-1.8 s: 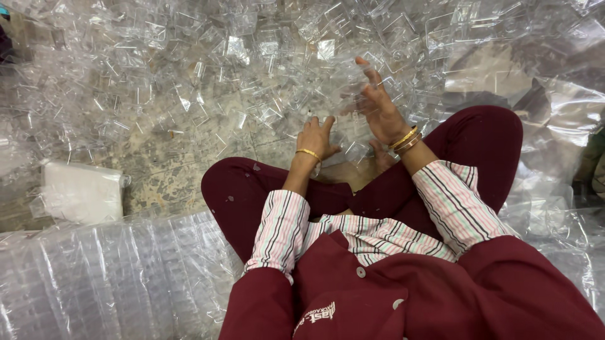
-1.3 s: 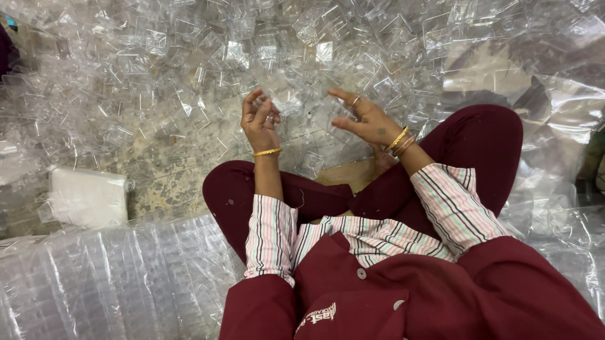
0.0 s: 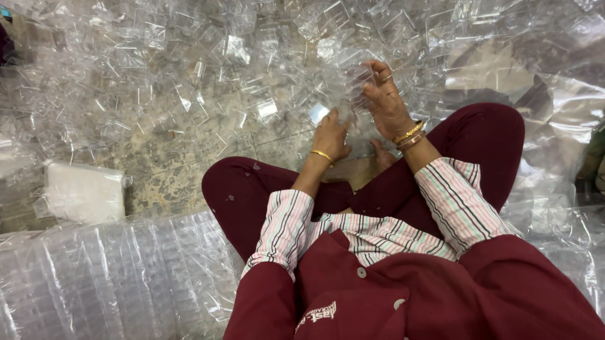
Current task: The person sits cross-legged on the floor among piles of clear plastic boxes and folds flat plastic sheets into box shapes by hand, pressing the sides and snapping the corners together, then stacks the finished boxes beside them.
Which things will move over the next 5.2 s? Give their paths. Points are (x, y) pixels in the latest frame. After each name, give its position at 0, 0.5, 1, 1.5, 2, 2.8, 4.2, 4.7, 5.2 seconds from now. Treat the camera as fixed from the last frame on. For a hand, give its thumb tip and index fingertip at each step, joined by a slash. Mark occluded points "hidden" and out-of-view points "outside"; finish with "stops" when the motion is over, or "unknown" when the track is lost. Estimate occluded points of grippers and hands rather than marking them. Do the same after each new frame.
stack of clear plastic boxes: (361, 90) (337, 118) (330, 115) (334, 110) (340, 111) (335, 114) (365, 111) stops
stack of clear plastic boxes: hidden hidden hidden hidden hidden hidden hidden (389, 93) (367, 100)
left hand: (350, 148)/(352, 119) (309, 112)/(278, 85) (293, 104)/(295, 78) (298, 101)/(280, 91) (306, 108)/(307, 105) (338, 124)/(335, 99) (339, 154)/(329, 124) (290, 107)/(281, 84) (340, 135)/(329, 110)
right hand: (365, 88)/(366, 62) (338, 131)/(334, 102) (346, 120)/(335, 94) (344, 122)/(334, 93) (346, 126)/(327, 113) (355, 124)/(347, 93) (404, 55)/(404, 41) (421, 81)/(397, 70) (356, 129)/(378, 69)

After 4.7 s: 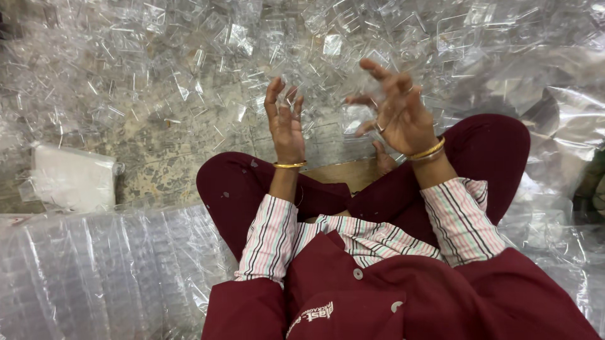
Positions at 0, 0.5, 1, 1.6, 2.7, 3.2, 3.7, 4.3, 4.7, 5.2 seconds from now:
stack of clear plastic boxes: (383, 99) (361, 104) (381, 85) (370, 112) (337, 141) (321, 134) (328, 146) (327, 156) (330, 157) (334, 152)
left hand: (283, 106)/(275, 81) (332, 138)/(323, 112) (354, 141)/(341, 124) (344, 136)/(335, 130) (285, 89)/(252, 69) (307, 133)/(285, 97) (301, 149)/(308, 121) (300, 153)/(301, 141) (302, 161)/(303, 151) (310, 161)/(305, 151)
right hand: (416, 90)/(392, 77) (349, 133)/(374, 74) (407, 111)/(397, 57) (388, 140)/(378, 83) (350, 159)/(328, 113) (327, 153)/(332, 101) (321, 168)/(329, 116) (335, 175)/(324, 135) (341, 177)/(326, 136) (333, 173)/(333, 128)

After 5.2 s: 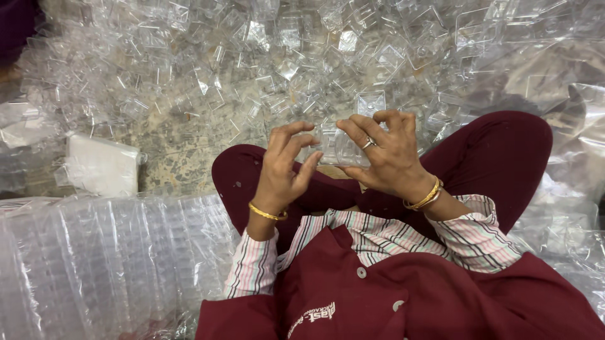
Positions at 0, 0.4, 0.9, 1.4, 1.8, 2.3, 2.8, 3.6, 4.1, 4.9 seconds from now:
stack of clear plastic boxes: (340, 146) (342, 147) (348, 138) (343, 162) (350, 166) (338, 157) (334, 151) (335, 146) (345, 147) (343, 147)
left hand: (316, 154)/(311, 144) (318, 151)/(315, 140) (297, 144)/(280, 120) (313, 150)/(306, 147) (302, 152)/(301, 149) (303, 136)/(305, 133) (309, 124)/(308, 121) (310, 123)/(307, 119) (326, 135)/(324, 131) (312, 128)/(312, 125)
right hand: (339, 167)/(339, 122) (343, 169)/(344, 123) (352, 159)/(351, 111) (354, 165)/(336, 129) (366, 146)/(331, 138) (347, 155)/(335, 124) (344, 158)/(339, 118) (345, 153)/(338, 116) (360, 139)/(343, 115) (355, 148)/(344, 114)

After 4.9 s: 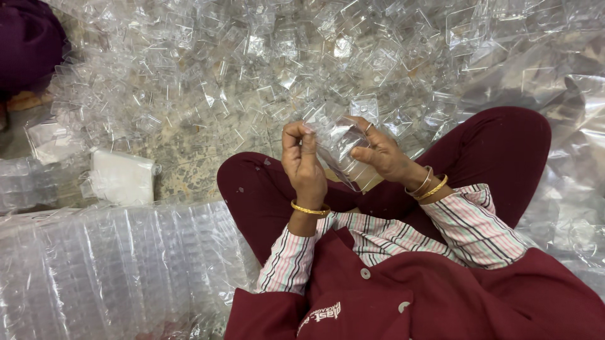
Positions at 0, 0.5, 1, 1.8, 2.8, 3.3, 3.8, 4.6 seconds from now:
stack of clear plastic boxes: (342, 151) (335, 152) (333, 154) (333, 158) (341, 149) (370, 116) (335, 136) (325, 145)
left hand: (310, 134)/(310, 132) (286, 146)/(286, 128) (290, 159)/(284, 140) (300, 148)/(300, 152) (285, 149)/(245, 123) (352, 169)/(302, 131) (326, 150)/(316, 137) (298, 135)/(297, 131)
right hand: (353, 151)/(343, 120) (342, 173)/(339, 124) (339, 181)/(340, 127) (343, 177)/(337, 129) (352, 148)/(341, 107) (386, 120)/(381, 83) (332, 164)/(353, 117) (328, 172)/(328, 125)

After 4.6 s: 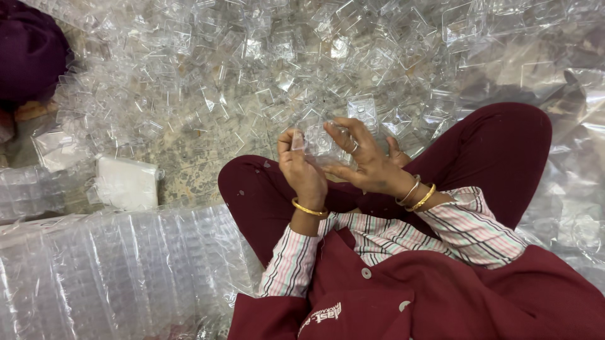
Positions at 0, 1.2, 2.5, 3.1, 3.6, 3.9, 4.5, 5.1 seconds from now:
stack of clear plastic boxes: (323, 146) (331, 176) (330, 159) (333, 156) (336, 154) (331, 157) (326, 148) (330, 145)
small clear plastic box: hidden hidden hidden hidden (272, 110) (286, 129) (306, 134) hidden
left hand: (296, 136)/(296, 133) (331, 128)/(319, 98) (302, 163)/(295, 126) (320, 105)/(308, 76) (274, 103)/(267, 103) (294, 151)/(269, 109) (317, 152)/(296, 115) (304, 154)/(326, 123)
right hand: (327, 173)/(325, 126) (345, 155)/(314, 145) (329, 164)/(330, 112) (337, 150)/(331, 115) (326, 161)/(323, 121) (326, 161)/(333, 114) (328, 164)/(326, 121) (383, 153)/(398, 109)

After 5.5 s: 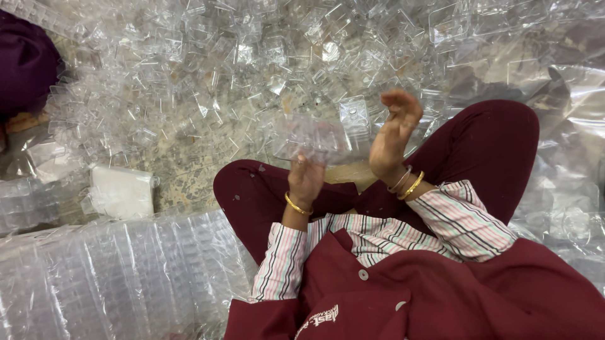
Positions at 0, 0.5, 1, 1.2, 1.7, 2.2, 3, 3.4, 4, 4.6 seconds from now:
stack of clear plastic boxes: (354, 115) (354, 121) (338, 122) (336, 125) (320, 137) (301, 147) (285, 179) (285, 175) (289, 170) (288, 170)
stack of clear plastic boxes: (314, 139) (341, 96) (330, 113) (332, 118) (321, 136) (301, 145) (286, 176) (286, 171) (291, 167) (289, 167)
clear plastic bag: (508, 74) (508, 74) (508, 74) (508, 74) (508, 74) (508, 74) (538, 40) (540, 38) (550, 29) (576, 25)
left hand: (302, 156)/(311, 152) (352, 122)/(328, 83) (340, 138)/(319, 101) (343, 140)/(317, 97) (329, 156)/(299, 106) (268, 190)/(254, 157) (326, 206)/(318, 185) (327, 205)/(317, 187) (327, 202)/(319, 183) (326, 202)/(317, 181)
right hand: (387, 120)/(401, 92) (401, 86)/(380, 89) (363, 134)/(348, 102) (350, 148)/(346, 103) (342, 151)/(340, 107) (358, 125)/(341, 95) (521, 49)/(539, 14) (513, 58)/(515, 50) (517, 53)/(524, 50) (558, 39)/(556, 41)

